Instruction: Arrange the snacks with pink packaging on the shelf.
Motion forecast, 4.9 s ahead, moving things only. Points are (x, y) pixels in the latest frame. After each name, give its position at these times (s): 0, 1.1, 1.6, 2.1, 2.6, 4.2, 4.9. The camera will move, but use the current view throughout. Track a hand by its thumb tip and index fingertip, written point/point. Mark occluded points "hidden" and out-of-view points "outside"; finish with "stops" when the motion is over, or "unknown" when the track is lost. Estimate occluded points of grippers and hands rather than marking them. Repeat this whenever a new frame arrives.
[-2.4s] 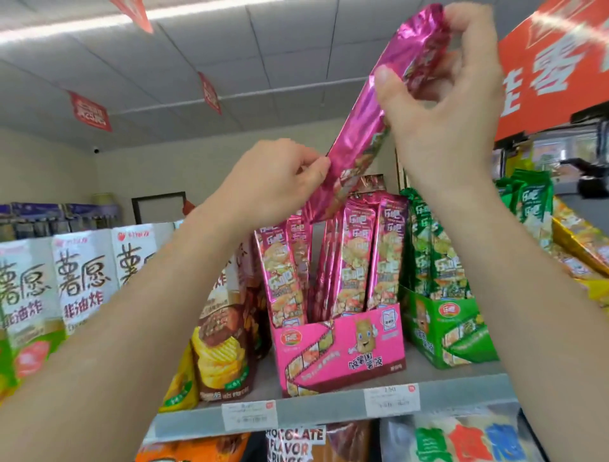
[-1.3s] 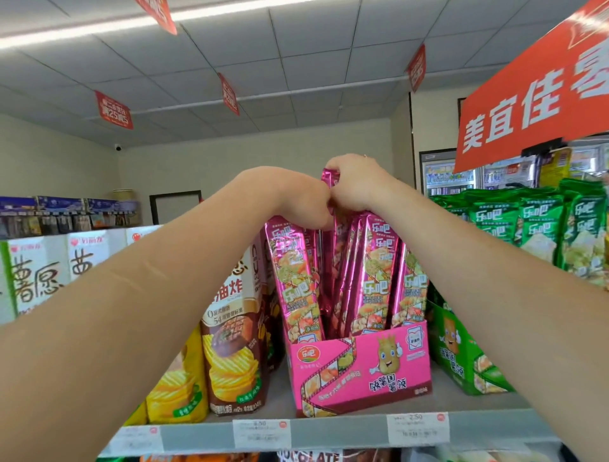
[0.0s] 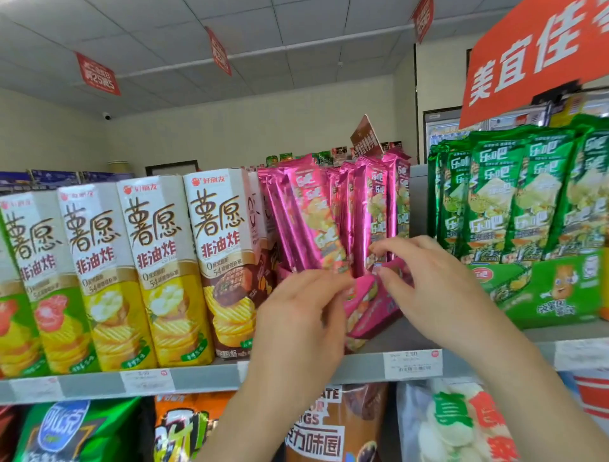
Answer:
pink cardboard display box: (360, 310) (354, 311) (366, 310) (377, 303) (362, 318) stops
long pink foil snack pack: hidden (366, 230) (391, 225) (470, 91) (419, 343) outside outside
left hand: (338, 297)/(353, 279) (328, 264)/(277, 210) (320, 264)/(277, 212) (366, 293)/(368, 275) (359, 280)/(367, 251) outside outside
right hand: (375, 264)/(367, 243) (356, 234)/(360, 200) (386, 224)/(371, 205) (456, 98)/(457, 72) (392, 317)/(388, 272) outside outside

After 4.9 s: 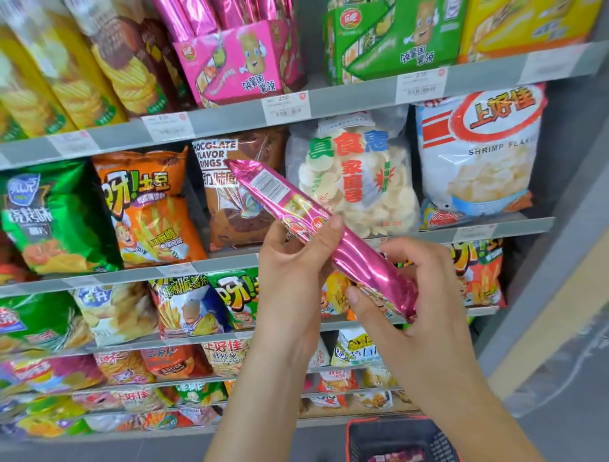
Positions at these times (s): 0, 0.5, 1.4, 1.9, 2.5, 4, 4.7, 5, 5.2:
long pink foil snack pack: (328, 238) (306, 208) (287, 200) (305, 194) (357, 186) outside outside outside outside
left hand: (342, 224)/(327, 213) (325, 216)/(327, 201) (300, 207)/(312, 204) (340, 221)/(339, 208) (354, 249)/(360, 214) outside outside outside outside
right hand: (351, 290)/(373, 248) (365, 262)/(347, 234) (342, 278)/(349, 243) (358, 268)/(360, 239) (359, 249)/(339, 219) outside outside outside outside

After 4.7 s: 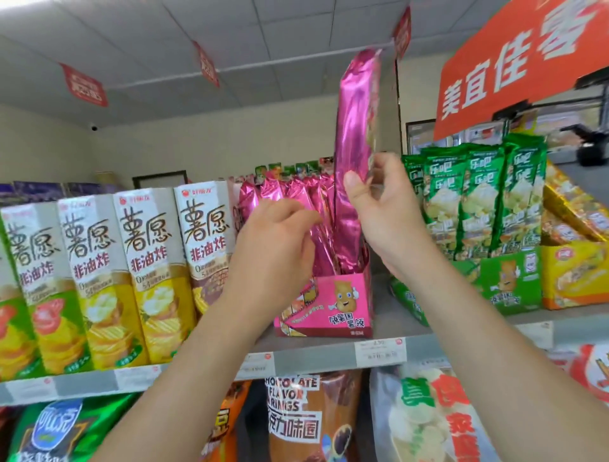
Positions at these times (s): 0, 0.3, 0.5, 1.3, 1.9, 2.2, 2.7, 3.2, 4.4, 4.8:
long pink foil snack pack: (354, 162) (337, 228) (343, 232) stops
long pink foil snack pack: hidden (319, 252) (319, 252) (321, 226) (309, 288) (323, 321) (365, 392) outside (137, 406) (162, 339)
left hand: (299, 232)/(312, 217) (309, 191)/(313, 168) (310, 189)/(306, 176) (342, 233)/(315, 157) (310, 236)/(310, 218) (318, 276)/(309, 258) (306, 288)/(321, 280) (321, 404)/(324, 369) (80, 453)/(130, 415) unknown
right hand: (344, 171)/(353, 163) (332, 226)/(343, 207) (337, 236)/(352, 224) (351, 240)/(353, 202) (358, 245)/(372, 209) (344, 388)/(323, 314) outside/(383, 412) outside outside outside

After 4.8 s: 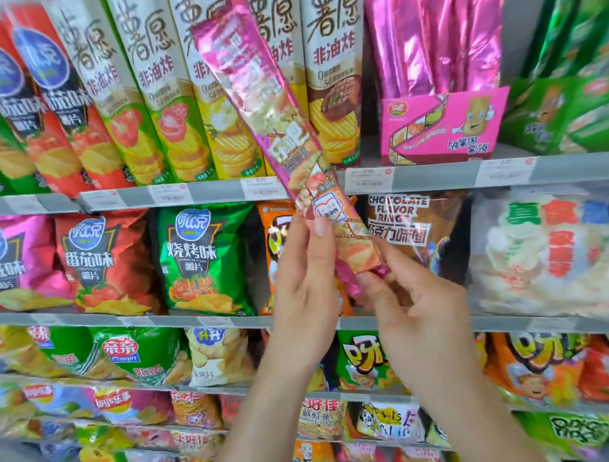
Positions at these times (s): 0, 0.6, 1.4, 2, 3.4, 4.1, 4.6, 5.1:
long pink foil snack pack: (290, 148) (370, 130) (459, 190) (467, 193) (454, 44) (461, 40) stops
long pink foil snack pack: (417, 52) (417, 52) (417, 52) (417, 52) (417, 52) (417, 52) (421, 54) (428, 36)
right hand: (357, 270)/(346, 229) (403, 265)/(414, 235) (432, 200)/(427, 137) (471, 237)/(436, 181) (473, 51)/(493, 9) (463, 64)/(471, 23) (458, 86)/(456, 68) (452, 99)/(445, 85)

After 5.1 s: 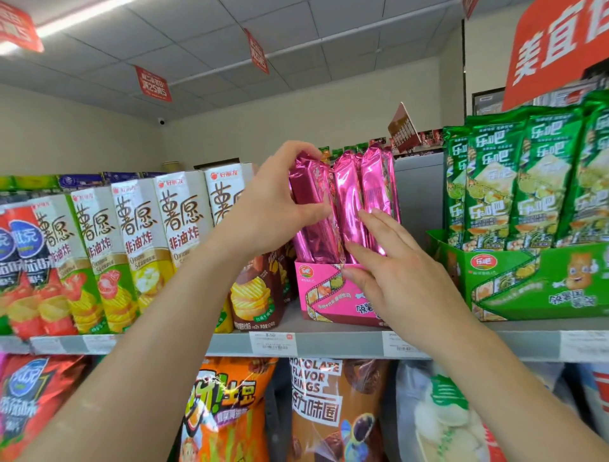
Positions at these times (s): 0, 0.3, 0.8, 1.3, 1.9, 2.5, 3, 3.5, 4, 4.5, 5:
long pink foil snack pack: (321, 214) (302, 174) (278, 270) (304, 425) (326, 439) outside outside (316, 459) (329, 441) (322, 425) (342, 428)
left hand: (329, 206)/(322, 159) (307, 151)/(273, 92) (209, 202)/(203, 197) (200, 331)/(222, 352) (235, 344)/(254, 365) (280, 399)/(295, 401) (279, 422)/(287, 447) (284, 401)/(285, 395) (237, 379)/(237, 367) (316, 436)/(323, 393) (295, 436)/(326, 416)
right hand: (344, 268)/(351, 248) (355, 274)/(355, 264) unknown

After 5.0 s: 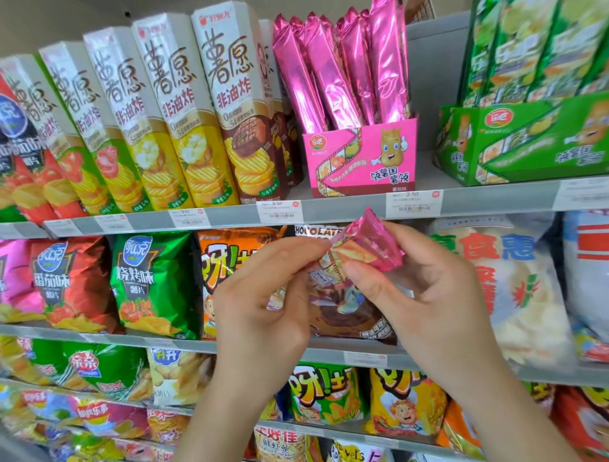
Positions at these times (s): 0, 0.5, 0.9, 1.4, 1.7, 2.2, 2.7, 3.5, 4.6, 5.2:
long pink foil snack pack: (347, 257) (324, 289) (327, 266) (310, 249) (321, 227) (346, 202) (341, 170) (286, 167) (348, 65) (347, 67)
left hand: (305, 270)/(335, 244) (308, 213)/(313, 225) (299, 217)/(306, 203) (215, 189)/(219, 199) (199, 192)/(204, 178) (250, 260)/(247, 248) (307, 274)/(289, 278) (314, 149)/(316, 126) (348, 75)/(333, 31) (332, 76)/(317, 72)
right hand: (346, 266)/(344, 229) (315, 292)/(316, 235) (333, 281)/(316, 255) (330, 309)/(315, 240) (380, 246)/(353, 208) (432, 131)/(411, 133) (355, 54)/(351, 63) (318, 23)/(280, 39) (358, 98)/outside (342, 100)/(348, 40)

